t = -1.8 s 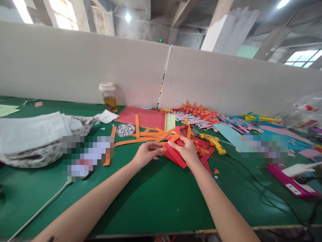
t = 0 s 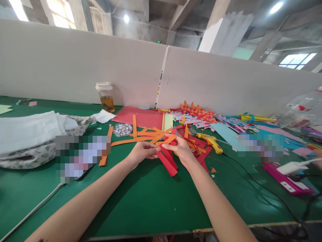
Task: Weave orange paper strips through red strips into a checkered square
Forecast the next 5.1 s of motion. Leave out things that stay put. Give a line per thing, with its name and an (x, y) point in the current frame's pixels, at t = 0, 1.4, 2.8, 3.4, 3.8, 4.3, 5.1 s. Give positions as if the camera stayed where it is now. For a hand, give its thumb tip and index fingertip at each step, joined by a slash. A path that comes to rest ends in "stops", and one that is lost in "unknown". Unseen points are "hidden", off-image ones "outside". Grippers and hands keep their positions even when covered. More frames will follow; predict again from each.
left hand: (161, 149)/(159, 149) (160, 146)/(160, 145) (158, 145)/(157, 146) (159, 145)/(157, 148) (161, 150)/(159, 147) (157, 145)/(153, 142) (157, 145)/(154, 142)
right hand: (164, 145)/(165, 135) (164, 142)/(166, 134) (163, 147)/(163, 139) (164, 143)/(166, 136) (162, 146)/(163, 138) (175, 132)/(169, 131) (181, 131)/(177, 132)

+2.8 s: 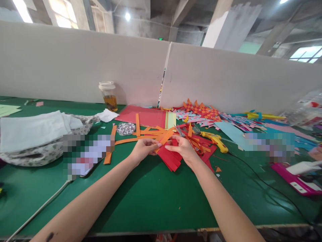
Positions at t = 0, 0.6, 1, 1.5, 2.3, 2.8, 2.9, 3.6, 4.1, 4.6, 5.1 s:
red paper strips woven with orange: (169, 154) (169, 157) (169, 160) (166, 156) (165, 155) (149, 132) (146, 125) (156, 139) (159, 143) (157, 162) (147, 161)
folded orange paper strip: hidden hidden hidden hidden hidden hidden hidden hidden (185, 133) (182, 182) (180, 180)
left hand: (162, 144)/(161, 145) (162, 144)/(161, 146) (164, 148)/(163, 146) (161, 144)/(156, 140) (161, 144)/(157, 141) (143, 130)/(142, 128) (139, 128)/(138, 125) (147, 131)/(145, 129) (151, 135)/(150, 132) (148, 159)/(145, 159) (143, 174)/(145, 162)
right hand: (166, 146)/(167, 138) (168, 142)/(169, 135) (166, 144)/(167, 137) (179, 131)/(173, 130) (185, 130)/(180, 130) (171, 141)/(172, 130) (175, 140)/(177, 128) (170, 143)/(166, 140) (179, 134)/(184, 133) (193, 181)/(187, 183) (177, 205)/(176, 191)

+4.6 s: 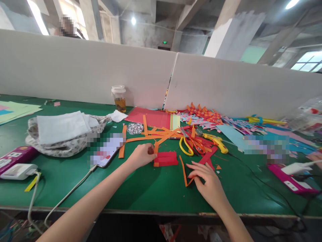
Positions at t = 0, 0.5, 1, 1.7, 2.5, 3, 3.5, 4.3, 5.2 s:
red paper strips woven with orange: (165, 159) (157, 157) (160, 166) (160, 172) (159, 171) (160, 171) (157, 170) (159, 169) (161, 175)
folded orange paper strip: (186, 177) (185, 174) (203, 172) (207, 176) stops
left hand: (157, 155)/(154, 155) (154, 167)/(156, 157) (152, 189)/(160, 177) (150, 179)/(154, 177) (150, 179)/(154, 168) (151, 177)/(154, 178) (152, 178)/(150, 173) (153, 176)/(151, 171) (149, 185)/(155, 172)
right hand: (196, 175)/(191, 178) (183, 192)/(183, 181) (203, 186)/(197, 174) (167, 167)/(173, 170) (165, 166)/(174, 167) (169, 163)/(171, 168) (161, 165)/(162, 162) (179, 179)/(179, 174) (167, 206)/(165, 188)

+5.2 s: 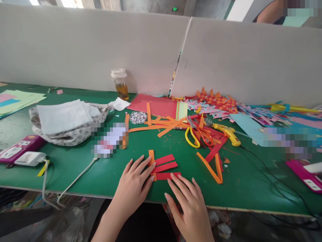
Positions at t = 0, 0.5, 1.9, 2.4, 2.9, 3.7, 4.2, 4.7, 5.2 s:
red paper strips woven with orange: (164, 167) (163, 167) (163, 170) (155, 169) (155, 165) (160, 167) (164, 167) stops
left hand: (150, 177)/(157, 164) (152, 172)/(157, 161) (151, 172)/(158, 166) (150, 185)/(156, 173) (151, 190)/(155, 175) (155, 190)/(155, 175) (150, 166)/(160, 157) (154, 162)/(156, 160) (156, 158)/(155, 160)
right hand: (169, 197)/(167, 180) (165, 191)/(163, 173) (174, 163)/(178, 163) (164, 175)/(159, 165) (160, 175)/(155, 161) (169, 172)/(165, 165) (171, 158)/(176, 160) (169, 154)/(173, 159) (171, 159)/(174, 159)

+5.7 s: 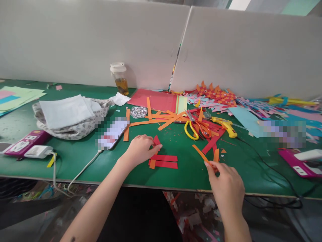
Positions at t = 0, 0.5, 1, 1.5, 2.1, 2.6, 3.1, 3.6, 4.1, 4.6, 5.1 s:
red paper strips woven with orange: (162, 159) (164, 158) (166, 158) (169, 158) (166, 159) (166, 160) (163, 158) (158, 157) (160, 156) (164, 157) (163, 158)
folded orange paper strip: (209, 160) (207, 159) (197, 164) (210, 162) (200, 161) stops
left hand: (160, 146)/(153, 151) (155, 151)/(157, 146) (161, 148)/(158, 150) (166, 153)/(159, 151) (158, 153)/(160, 146) (155, 161)/(160, 154) (154, 160)/(158, 154) (156, 155)/(151, 139) (150, 153)/(151, 140) (154, 162)/(158, 156) (154, 162)/(157, 161)
right hand: (207, 163)/(209, 164) (208, 163)/(211, 164) (195, 163)/(195, 163) (175, 147)/(176, 145) (171, 150)/(173, 152) (171, 149)/(175, 151) (166, 143)/(165, 138) (163, 148)/(159, 142) (161, 164)/(154, 148) (175, 160)/(177, 157) (175, 162)/(180, 165)

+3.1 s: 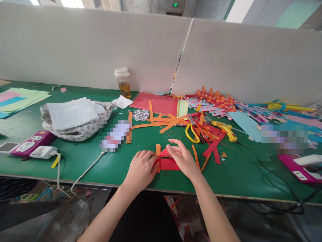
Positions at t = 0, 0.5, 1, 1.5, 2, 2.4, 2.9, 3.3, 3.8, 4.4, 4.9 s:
folded orange paper strip: (201, 165) (201, 165) (201, 165) (201, 165) (201, 165) (201, 165) (201, 165) (201, 165) (207, 172) (207, 172) (175, 177)
left hand: (157, 162)/(160, 157) (159, 157)/(154, 142) (153, 156)/(155, 142) (156, 164)/(160, 159) (156, 165)/(160, 163) (156, 165)/(159, 164) (154, 166)/(159, 164) (152, 169)/(157, 154) (152, 165)/(157, 154) stops
right hand: (169, 146)/(168, 141) (166, 151)/(161, 145) (164, 166)/(157, 150) (177, 163)/(179, 160) (177, 164)/(182, 168) (178, 166)/(177, 166) (166, 178)/(175, 156) (162, 184)/(163, 161) (197, 172)/(211, 165) (204, 172)/(208, 167) (179, 170)/(173, 180)

